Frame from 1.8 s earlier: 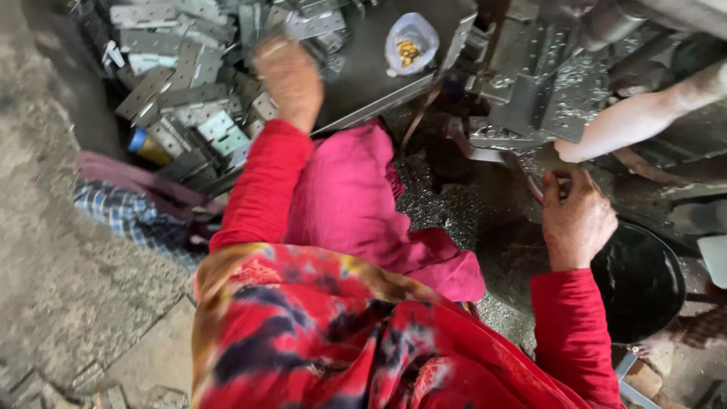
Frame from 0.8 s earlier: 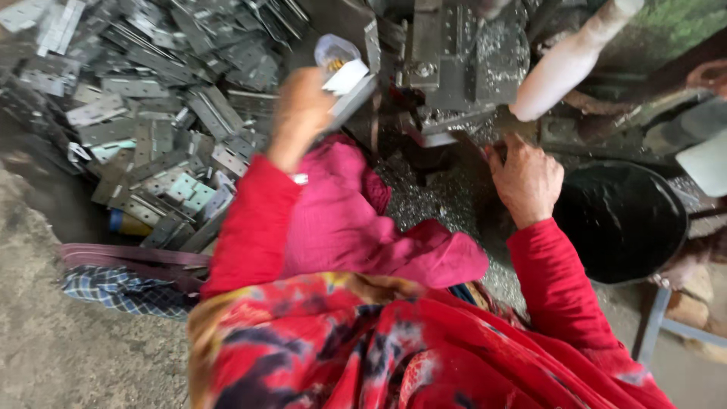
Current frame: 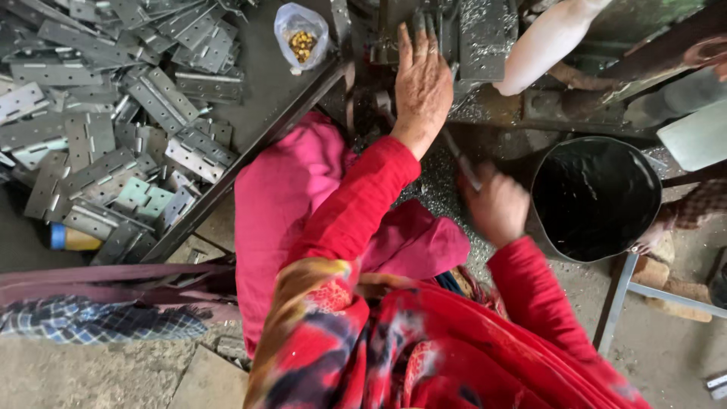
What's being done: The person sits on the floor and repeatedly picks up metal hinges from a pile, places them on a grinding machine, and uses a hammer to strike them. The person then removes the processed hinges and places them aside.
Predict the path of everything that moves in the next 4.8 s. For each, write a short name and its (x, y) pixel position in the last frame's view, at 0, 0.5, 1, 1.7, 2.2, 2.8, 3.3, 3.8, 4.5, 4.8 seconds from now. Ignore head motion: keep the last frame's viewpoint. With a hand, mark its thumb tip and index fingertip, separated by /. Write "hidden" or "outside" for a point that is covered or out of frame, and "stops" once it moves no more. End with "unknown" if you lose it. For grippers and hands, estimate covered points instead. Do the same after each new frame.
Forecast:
bent metal lever handle: (452, 145) (458, 149) (454, 152) (459, 148) (450, 146) (458, 145) (449, 145) (459, 134) (459, 130) (449, 143)
steel hinge: (432, 25) (437, 27) (432, 33) (433, 30) (430, 8) (436, 18) (415, 15) outside outside outside
left hand: (452, 67)/(429, 45) (443, 78)/(429, 63) (440, 81)/(427, 60) (442, 73)/(444, 46) (435, 58)/(432, 32) (428, 61)/(434, 25) (417, 54)/(417, 31) (426, 36)/(422, 17) (436, 36)/(433, 11) (435, 34)/(428, 19)
right hand: (463, 173)/(486, 169) (468, 172)/(489, 173) (465, 175)/(486, 179) (466, 181)/(483, 185) (460, 183)/(479, 187) (467, 182)/(473, 181) (460, 175)/(466, 178) (467, 161)/(489, 165) (469, 166)/(490, 173) (459, 182)/(477, 184)

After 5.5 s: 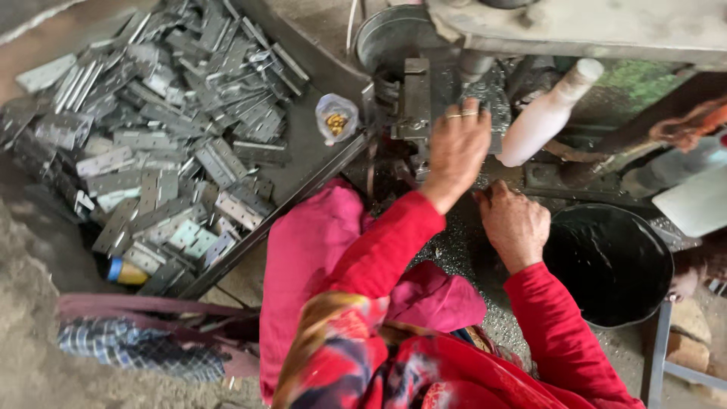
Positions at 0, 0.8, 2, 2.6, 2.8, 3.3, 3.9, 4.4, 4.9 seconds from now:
bent metal lever handle: (468, 187) (467, 186) (462, 204) (455, 202) (455, 185) (454, 177) (458, 175) (454, 180) (455, 182)
steel hinge: (468, 105) (440, 111) (434, 94) (414, 104) hidden hidden hidden hidden hidden
steel hinge: hidden hidden hidden hidden hidden (265, 120) (274, 135) (270, 143) (274, 143)
left hand: (477, 129)/(480, 110) (451, 137)/(436, 118) (441, 125)/(435, 106) (434, 130)/(431, 114) (353, 145)/(358, 141) (273, 160)/(256, 117) (280, 170)/(278, 163) (276, 151)/(261, 144) (295, 181)/(296, 158)
right hand: (478, 197)/(498, 196) (476, 211)/(496, 212) (470, 235)/(489, 237) (472, 235)/(490, 228) (482, 190)/(499, 188) (486, 176)/(500, 173) (484, 175)/(502, 172) (478, 180)/(496, 178) (478, 184)/(495, 182)

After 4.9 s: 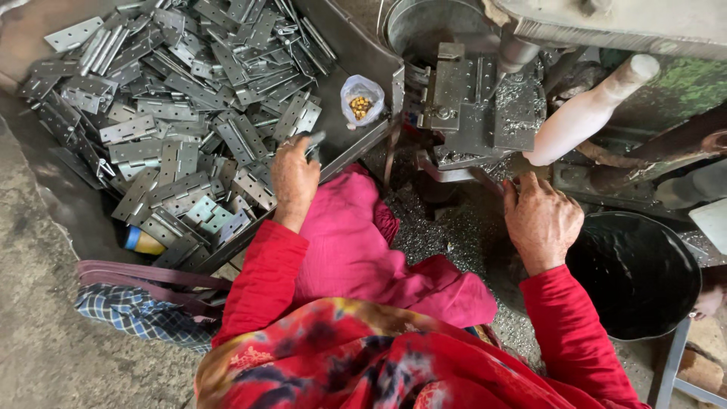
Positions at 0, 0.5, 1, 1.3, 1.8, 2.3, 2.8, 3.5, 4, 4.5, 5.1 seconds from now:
bent metal lever handle: (482, 177) (480, 177) (481, 175) (484, 174) (492, 193) (488, 187) (476, 208) (481, 198) (481, 193) (486, 194) (502, 190)
steel hinge: hidden hidden hidden hidden (473, 112) (472, 88) (464, 94) (468, 84) (470, 78) (469, 93) (491, 109)
left hand: (314, 160)/(318, 136) (316, 180)/(319, 162) (299, 172)/(294, 157) (307, 155)/(311, 147) (479, 161)/(491, 133) (473, 135)/(465, 114) (474, 139)/(461, 114) (474, 126)/(467, 108) (473, 116)/(469, 105) (485, 132)/(469, 111) (506, 126)/(495, 124)
right hand: (506, 181)/(525, 181) (504, 185)/(522, 185) (503, 188)/(523, 182) (503, 188)/(523, 185) (494, 210)/(514, 195) (491, 217)/(511, 203) (481, 241)/(498, 239) (489, 230)/(509, 228) (492, 228)/(510, 227) (502, 206)/(524, 193) (513, 181)/(529, 183)

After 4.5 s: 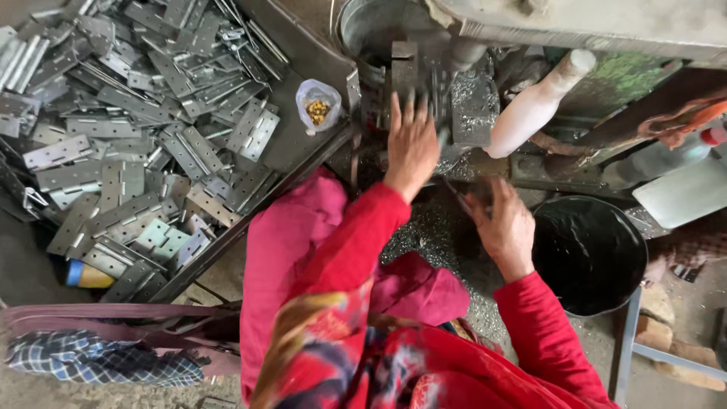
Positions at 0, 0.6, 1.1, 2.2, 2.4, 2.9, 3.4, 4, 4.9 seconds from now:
bent metal lever handle: (453, 191) (468, 186) (456, 182) (454, 193) (456, 198) (457, 192) (455, 196) (451, 182) (450, 181)
steel hinge: (427, 91) (450, 106) (428, 110) (431, 90) (430, 106) (427, 84) (427, 76) hidden hidden
left hand: (446, 129)/(429, 109) (466, 122)/(456, 120) (440, 136)/(427, 114) (439, 121)/(430, 106) (438, 136)/(432, 118) (438, 117)/(432, 107) (439, 110)/(433, 93) (286, 135)/(284, 126) (257, 142)/(238, 122)
right hand: (469, 202)/(490, 186) (477, 176)/(493, 177) (469, 178)/(487, 176) (456, 226)/(477, 226) (463, 225)/(484, 223) (467, 223)/(484, 223) (460, 226)/(480, 221) (477, 183)/(490, 178) (470, 187)/(488, 187)

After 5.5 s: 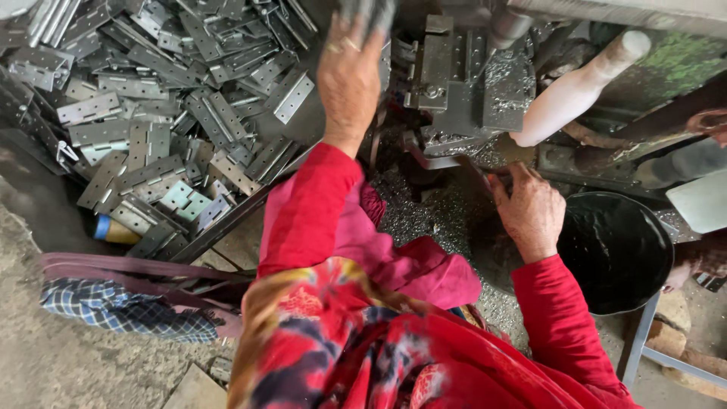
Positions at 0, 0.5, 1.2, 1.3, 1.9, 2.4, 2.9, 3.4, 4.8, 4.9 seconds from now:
bent metal lever handle: (471, 167) (469, 172) (485, 169) (481, 169) (470, 185) (473, 179) (463, 189) (472, 186) (476, 186) (474, 173)
steel hinge: (366, 16) (410, 45) (468, 87) (463, 89) (460, 80) (459, 76) (449, 85) (460, 73) (459, 56) (449, 63)
left hand: (364, 45)/(384, 10) (397, 77)/(420, 40) (474, 125)/(459, 98) (478, 132)/(460, 107) (473, 110)/(453, 85) (459, 112)/(456, 92) (457, 118)/(455, 91) (467, 114)/(461, 95) (471, 88)/(467, 73) (465, 102)/(461, 77)
right hand: (490, 176)/(512, 175) (487, 179)/(506, 175) (484, 188)/(505, 178) (483, 188)/(505, 179) (476, 217)/(496, 218) (477, 210)/(498, 211) (468, 221)/(485, 221) (472, 223)/(490, 222) (480, 220)/(500, 213) (490, 195)/(510, 185)

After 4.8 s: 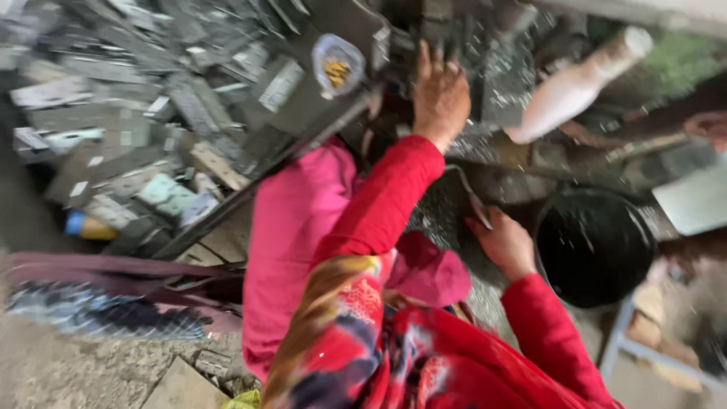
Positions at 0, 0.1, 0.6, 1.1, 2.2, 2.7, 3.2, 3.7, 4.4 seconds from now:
bent metal lever handle: (466, 182) (464, 170) (470, 182) (481, 176) (462, 187) stops
steel hinge: (450, 48) (441, 55) (452, 56) (448, 101) (450, 86) (454, 78) (462, 69) (450, 67) (452, 55)
left hand: (461, 81)/(458, 66) (455, 97)/(451, 70) (466, 104)/(468, 91) (449, 143)/(459, 114) (462, 127)/(448, 102) (456, 122)/(446, 97) (459, 113)/(455, 95) (459, 101)/(455, 79) (462, 87)/(454, 69)
right hand: (469, 217)/(490, 210) (481, 194)/(500, 182) (484, 169)/(494, 162) (492, 171)/(508, 169) (466, 227)/(484, 226) (459, 226)/(477, 227) (465, 223)/(483, 225) (471, 213)/(490, 211) (473, 212)/(489, 219)

